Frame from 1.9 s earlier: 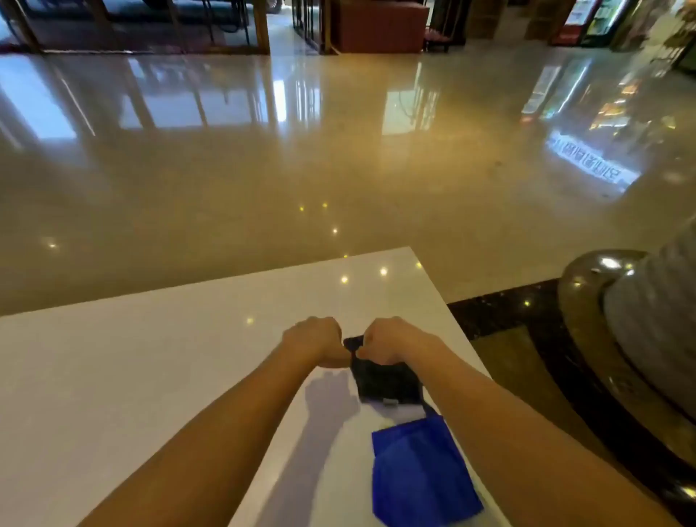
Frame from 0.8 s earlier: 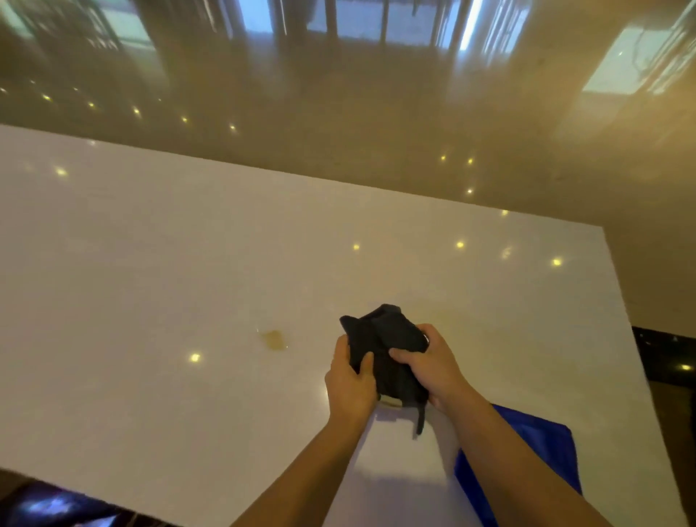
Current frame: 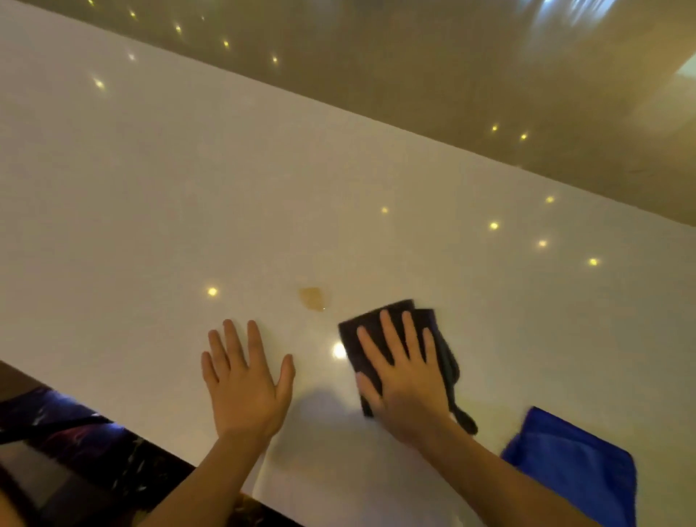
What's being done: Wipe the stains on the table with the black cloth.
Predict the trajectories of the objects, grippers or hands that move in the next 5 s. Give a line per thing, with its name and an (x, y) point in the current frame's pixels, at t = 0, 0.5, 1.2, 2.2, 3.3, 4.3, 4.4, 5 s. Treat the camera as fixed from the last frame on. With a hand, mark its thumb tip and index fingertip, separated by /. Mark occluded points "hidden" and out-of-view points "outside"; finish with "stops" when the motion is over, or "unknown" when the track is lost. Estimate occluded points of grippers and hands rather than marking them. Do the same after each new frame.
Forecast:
black cloth: (397, 361) (430, 279) (343, 256) (351, 264) (358, 320) (377, 273) (372, 281) (362, 365)
right hand: (360, 372)/(363, 329) (394, 276)/(404, 253) (313, 272)/(304, 241) (308, 264)/(319, 230) (321, 344)/(298, 311) (340, 281)/(331, 248) (335, 265)/(349, 233) (322, 341)/(348, 308)

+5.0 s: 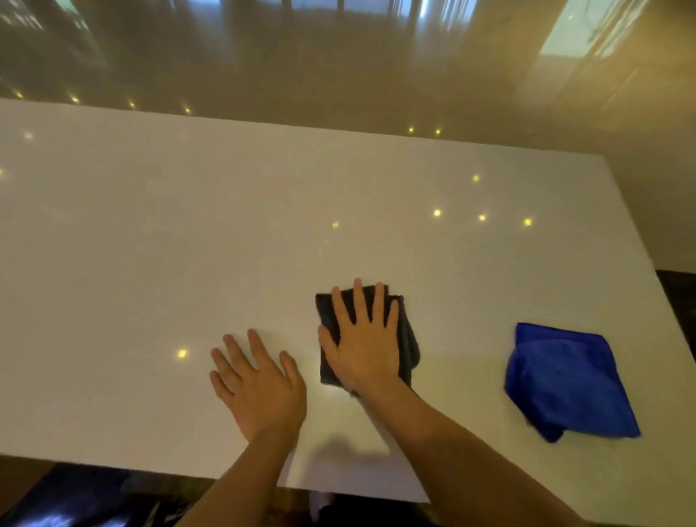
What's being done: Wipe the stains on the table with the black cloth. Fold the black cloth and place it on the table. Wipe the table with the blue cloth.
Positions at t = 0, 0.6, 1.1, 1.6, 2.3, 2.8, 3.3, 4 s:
black cloth: (365, 338) (364, 445) (384, 509) (503, 352) (538, 260) stops
blue cloth: (569, 380) (569, 380) (569, 380) (569, 380) (569, 380) (539, 398) (436, 316) (377, 349)
left hand: (282, 354)/(247, 337) (321, 449)/(323, 439) (376, 487)/(379, 490) (493, 294)/(480, 298) (511, 272)/(494, 264) (535, 385)/(521, 374) (398, 302)/(399, 311) (265, 335)/(230, 313)
right hand: (323, 326)/(338, 291) (323, 473)/(335, 398) (375, 508)/(399, 443) (541, 343)/(524, 331) (603, 276)/(605, 263) (556, 372)/(555, 359) (463, 301)/(459, 292) (330, 366)/(343, 322)

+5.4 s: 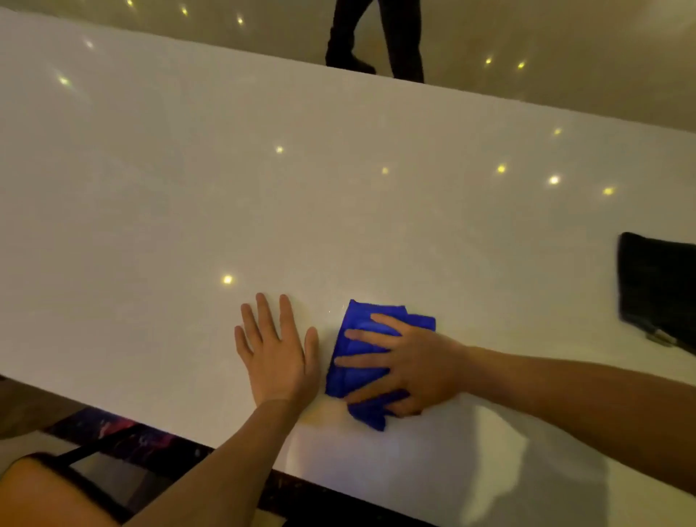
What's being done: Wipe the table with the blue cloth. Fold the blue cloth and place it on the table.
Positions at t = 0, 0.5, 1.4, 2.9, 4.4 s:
blue cloth: (377, 359) (414, 325) (413, 418) (439, 464) outside
left hand: (310, 329)/(281, 299) (341, 339)/(281, 297) (341, 338)/(281, 294) (371, 363)/(329, 318) (667, 425)/(639, 383)
right hand: (378, 400)/(345, 388) (382, 354)/(369, 323) (368, 446)/(373, 390) (375, 439)/(395, 383) outside

